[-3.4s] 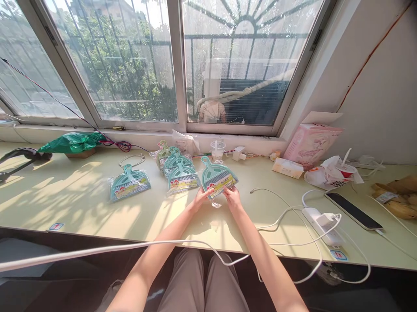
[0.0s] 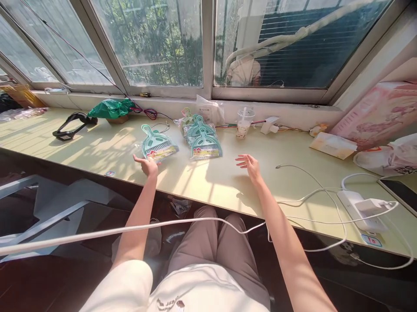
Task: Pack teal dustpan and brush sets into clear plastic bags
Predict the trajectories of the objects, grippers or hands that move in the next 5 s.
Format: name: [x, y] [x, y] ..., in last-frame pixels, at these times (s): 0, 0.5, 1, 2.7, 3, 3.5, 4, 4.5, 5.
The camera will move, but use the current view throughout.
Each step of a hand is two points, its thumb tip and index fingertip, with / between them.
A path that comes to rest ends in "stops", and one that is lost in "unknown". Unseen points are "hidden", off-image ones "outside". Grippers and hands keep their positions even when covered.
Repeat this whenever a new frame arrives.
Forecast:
teal dustpan: [205, 144] [205, 144] hidden [238, 149] [241, 147] [238, 149] [233, 148] [239, 157] [241, 157]
teal hand brush: [205, 146] [205, 146] hidden [238, 150] [242, 148] [238, 150] [233, 150] [238, 159] [243, 161]
colorful paper label: [206, 153] [206, 153] hidden [241, 158] [245, 158] [244, 158] [301, 168] [303, 173] [303, 173]
clear plastic bag: [205, 148] [205, 148] hidden [238, 151] [192, 125] [171, 142] stops
right hand: [244, 154]/[238, 157] [240, 157]/[237, 161] [239, 158]/[235, 160] [245, 156]/[247, 156] [249, 156]/[251, 156] [246, 155]/[248, 158] [307, 167]/[288, 161] [240, 157]/[242, 153] [245, 154]/[247, 156]

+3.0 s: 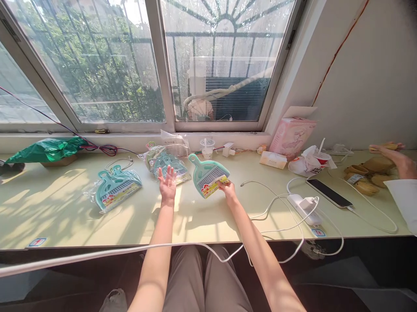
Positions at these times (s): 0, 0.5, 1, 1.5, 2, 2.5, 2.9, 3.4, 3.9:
teal dustpan: [209, 175] [206, 177] [202, 177] [209, 184] [210, 185] [194, 176] [198, 191] [195, 193] [189, 180]
teal hand brush: [210, 176] [207, 178] [203, 179] [208, 187] [213, 188] [218, 187] [226, 187] [225, 190] [219, 195]
colorful paper label: [214, 185] [213, 185] [258, 186] [261, 190] stops
clear plastic bag: [158, 162] [135, 185] stops
left hand: [158, 174]/[160, 168] [201, 182]/[203, 177] [198, 181]/[198, 175] [208, 193]/[209, 182] [208, 192]/[211, 184] [185, 175]/[187, 171] [188, 185]/[189, 182] [185, 186]/[185, 184] [178, 174]/[179, 172]
right hand: [217, 182]/[219, 181] [215, 182]/[218, 183] [263, 183]/[249, 180] [210, 184]/[211, 180] [213, 180]/[216, 182] [222, 179]/[221, 180] [230, 179]/[232, 180] [233, 184]/[232, 184] [222, 182]/[219, 180]

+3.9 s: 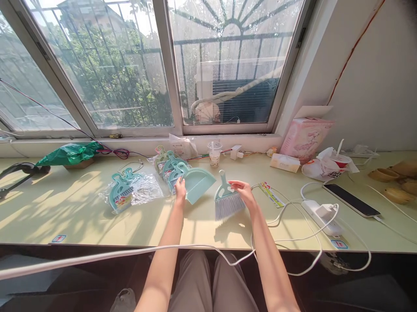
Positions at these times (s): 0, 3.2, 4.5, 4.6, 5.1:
teal dustpan: [197, 183] [213, 184] [216, 181] [217, 180] [222, 179]
teal hand brush: [227, 198] [213, 186] [216, 182] [218, 181] [223, 180]
colorful paper label: [272, 194] [216, 188] [218, 185] [220, 184] [223, 185]
left hand: [186, 177]/[187, 175] [206, 182]/[207, 180] [204, 180]/[195, 173] [195, 177]/[184, 171] [183, 182]/[181, 180]
right hand: [230, 185]/[228, 183] [218, 194]/[214, 196] [222, 187]/[223, 184] [223, 187]/[225, 184] [228, 186]/[230, 183]

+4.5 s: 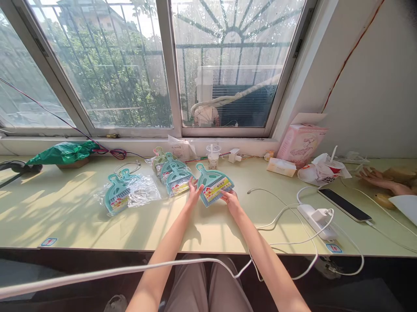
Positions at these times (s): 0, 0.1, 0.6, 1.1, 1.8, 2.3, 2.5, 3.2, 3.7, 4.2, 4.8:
teal dustpan: [214, 184] [215, 183] [220, 182] [219, 185] [217, 185] [213, 190] [212, 194] [212, 194] [214, 188] [214, 185] [214, 182]
teal hand brush: [214, 185] [216, 184] [221, 183] [220, 186] [218, 186] [214, 191] [213, 195] [212, 195] [214, 189] [215, 186] [215, 183]
clear plastic bag: [143, 190] [143, 190] [143, 190] [128, 196] [119, 194] [181, 182] [178, 176] [182, 181] [180, 179] [182, 183] [182, 183]
left hand: [202, 182]/[193, 175] [193, 180]/[182, 173] [180, 185]/[179, 183] [148, 199]/[143, 199] [141, 191]/[143, 190] [191, 186]/[192, 186] [185, 185]/[187, 184] [197, 186]/[201, 186] [191, 184]/[195, 182] [196, 183]/[183, 173] [209, 188]/[210, 185]

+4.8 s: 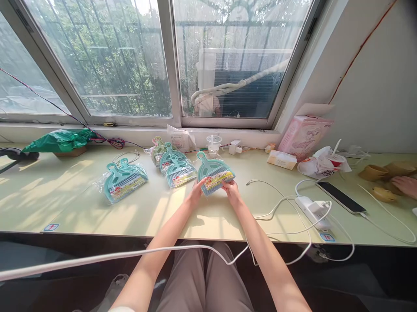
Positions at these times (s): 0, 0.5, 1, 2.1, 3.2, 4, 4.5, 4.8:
teal dustpan: [214, 172] [214, 175] [213, 175] [216, 174] [212, 180] stops
teal hand brush: [214, 174] [215, 176] [214, 175] [217, 175] [213, 181] stops
clear plastic bag: [180, 172] [180, 172] [180, 172] [217, 177] [212, 182] stops
left hand: [208, 179]/[210, 175] [213, 185]/[206, 169] [213, 184]/[204, 169] [215, 183]/[213, 176] [205, 185]/[205, 183] [207, 190]/[206, 183] [204, 184]/[204, 183] [205, 190]/[206, 186]
right hand: [222, 181]/[222, 178] [225, 176]/[224, 179] [223, 178]/[222, 178] [221, 180]/[225, 178] [228, 181]/[229, 181] [237, 177]/[234, 169] [224, 181]/[222, 181] [223, 180]/[221, 182]

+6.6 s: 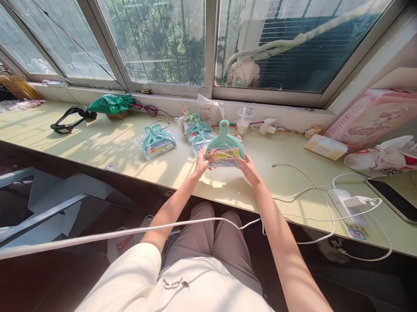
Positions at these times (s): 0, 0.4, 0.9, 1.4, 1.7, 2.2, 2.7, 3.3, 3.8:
teal dustpan: [225, 148] [162, 144] [159, 136] stops
teal hand brush: [225, 151] [163, 146] [159, 138] stops
colorful paper label: [225, 157] [165, 150] [160, 139] stops
clear plastic bag: [225, 153] [162, 147] [159, 139] stops
teal dustpan with nested brush: [203, 140] [203, 140] [203, 140] [202, 142] [208, 156] [236, 145] [238, 148] [248, 145] [229, 145]
colorful paper label: [208, 149] [208, 149] [208, 149] [205, 151] [211, 164] [240, 154] [244, 159] [253, 158] [273, 151]
clear plastic bag: [203, 144] [203, 144] [203, 144] [203, 145] [209, 159] [237, 147] [238, 150] [177, 128] [173, 140]
left hand: [214, 157]/[213, 155] [157, 155]/[155, 154] [159, 146]/[157, 137] [195, 148]/[190, 150] [196, 163]/[194, 161] [229, 155]/[229, 147] [227, 154]/[228, 144] [200, 135]/[206, 134] [224, 147]/[224, 143]
right hand: [239, 159]/[237, 152] [258, 154]/[255, 152] [257, 156]/[256, 153] [252, 155]/[252, 154] [254, 155]/[253, 154] [234, 160]/[231, 163] [244, 153]/[246, 153] [252, 154]/[255, 154] [287, 152]/[270, 157]

